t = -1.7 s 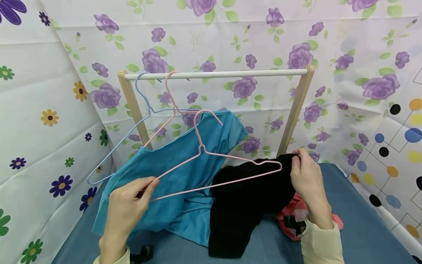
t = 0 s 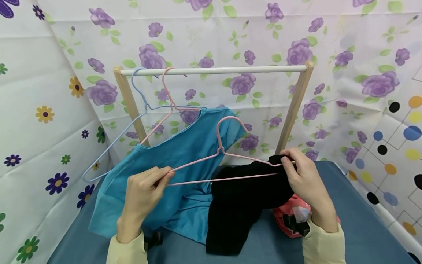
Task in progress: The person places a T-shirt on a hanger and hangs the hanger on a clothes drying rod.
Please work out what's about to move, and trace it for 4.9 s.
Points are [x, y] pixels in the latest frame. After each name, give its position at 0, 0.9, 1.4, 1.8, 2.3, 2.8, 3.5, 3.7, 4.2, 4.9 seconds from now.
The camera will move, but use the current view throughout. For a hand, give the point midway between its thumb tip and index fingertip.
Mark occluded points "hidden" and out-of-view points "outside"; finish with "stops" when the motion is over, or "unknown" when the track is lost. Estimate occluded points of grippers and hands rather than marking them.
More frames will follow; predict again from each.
pink hanger: [221, 153] [227, 148] [218, 145] [217, 144] [211, 141] [204, 142] [214, 152] [218, 154] [215, 153] [233, 163]
left hand: [172, 173] [182, 170] [174, 167] [174, 167] [170, 166] [163, 167] [168, 172] [170, 173] [171, 173] [184, 176]
right hand: [276, 156] [265, 152] [257, 154] [273, 159] [273, 157] [275, 159] [280, 165] [278, 164] [272, 160] [257, 167]

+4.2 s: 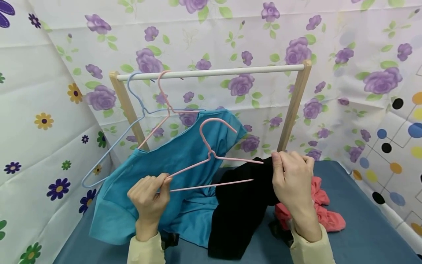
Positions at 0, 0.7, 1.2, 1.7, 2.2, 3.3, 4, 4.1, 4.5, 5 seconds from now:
pink hanger: [212, 155] [231, 165] [239, 169] [248, 165] [274, 156] [299, 156] [284, 156] [283, 157] [260, 164] [246, 168]
black T-shirt: [241, 202] [241, 206] [240, 207] [239, 209] [247, 205] [259, 196] [256, 196] [256, 196] [251, 206] [246, 210]
left hand: [169, 177] [182, 180] [190, 180] [197, 177] [222, 202] [202, 194] [188, 191] [189, 190] [200, 188] [212, 184]
right hand: [270, 162] [255, 169] [250, 170] [241, 170] [259, 161] [285, 157] [273, 162] [273, 162] [249, 168] [237, 173]

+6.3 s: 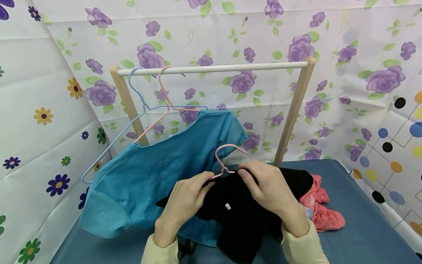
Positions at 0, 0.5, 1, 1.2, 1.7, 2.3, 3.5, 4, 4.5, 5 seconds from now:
pink hanger: [225, 171] [221, 164] [228, 147] [234, 142] [234, 137] [236, 139] [209, 134] [197, 130] [193, 128] [189, 122]
black T-shirt: [243, 209] [242, 205] [241, 196] [241, 192] [240, 190] [240, 192] [235, 186] [225, 182] [220, 181] [214, 177]
left hand: [213, 180] [204, 177] [190, 167] [188, 168] [176, 167] [178, 176] [161, 170] [151, 171] [147, 171] [140, 172]
right hand: [236, 170] [250, 170] [266, 163] [275, 161] [280, 159] [283, 160] [294, 147] [286, 140] [277, 141] [279, 142]

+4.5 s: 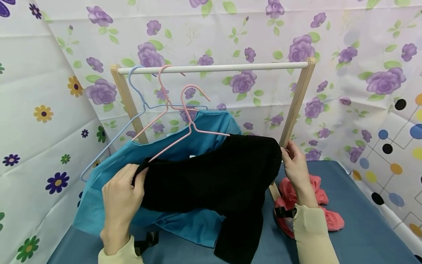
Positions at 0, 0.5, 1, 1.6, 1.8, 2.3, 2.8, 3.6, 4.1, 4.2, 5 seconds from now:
pink hanger: [193, 128] [189, 121] [183, 101] [165, 62] [173, 66] [184, 83] [188, 99] [186, 105] stops
black T-shirt: [219, 181] [213, 177] [201, 163] [184, 146] [188, 148] [197, 157] [200, 164] [199, 169] stops
left hand: [146, 169] [139, 171] [130, 153] [108, 126] [120, 123] [138, 133] [146, 145] [147, 154] [142, 149] [136, 145] [110, 133]

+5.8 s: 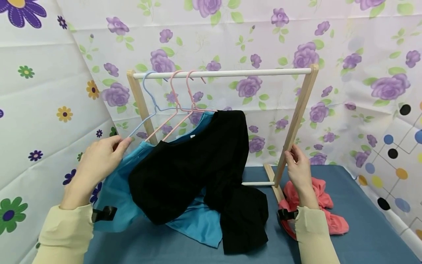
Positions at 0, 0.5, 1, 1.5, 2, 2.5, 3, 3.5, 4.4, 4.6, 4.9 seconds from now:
light blue hanger: [157, 111] [150, 106] [132, 103] [110, 118] [90, 125] [62, 128] [51, 131] [68, 130] [119, 133] [124, 132] [132, 134]
coral pink T-shirt: [320, 203] [320, 203] [320, 203] [320, 203] [320, 203] [320, 203] [320, 203] [320, 203] [320, 203] [302, 204] [302, 205]
left hand: [127, 146] [120, 142] [107, 146] [96, 168] [84, 176] [62, 182] [53, 186] [65, 185] [98, 180] [101, 179] [107, 179]
right hand: [283, 146] [283, 146] [282, 146] [283, 146] [283, 145] [288, 146] [309, 152] [308, 162] [301, 181] [302, 182] [306, 184]

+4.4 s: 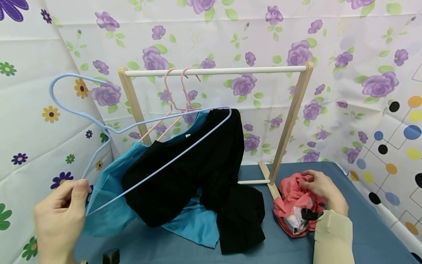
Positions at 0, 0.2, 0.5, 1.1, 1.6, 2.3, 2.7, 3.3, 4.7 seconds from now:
light blue hanger: [111, 133] [115, 133] [124, 134] [136, 135] [145, 137] [166, 140] [184, 144] [209, 145] [242, 149]
coral pink T-shirt: [298, 202] [298, 202] [298, 202] [299, 202] [298, 202] [301, 195] [301, 193] [296, 196] [296, 195]
left hand: [89, 183] [92, 182] [98, 181] [107, 179] [113, 181] [131, 180] [148, 181] [170, 179] [202, 178]
right hand: [296, 178] [296, 180] [301, 181] [309, 179] [306, 181] [314, 162] [307, 157] [298, 153] [295, 152]

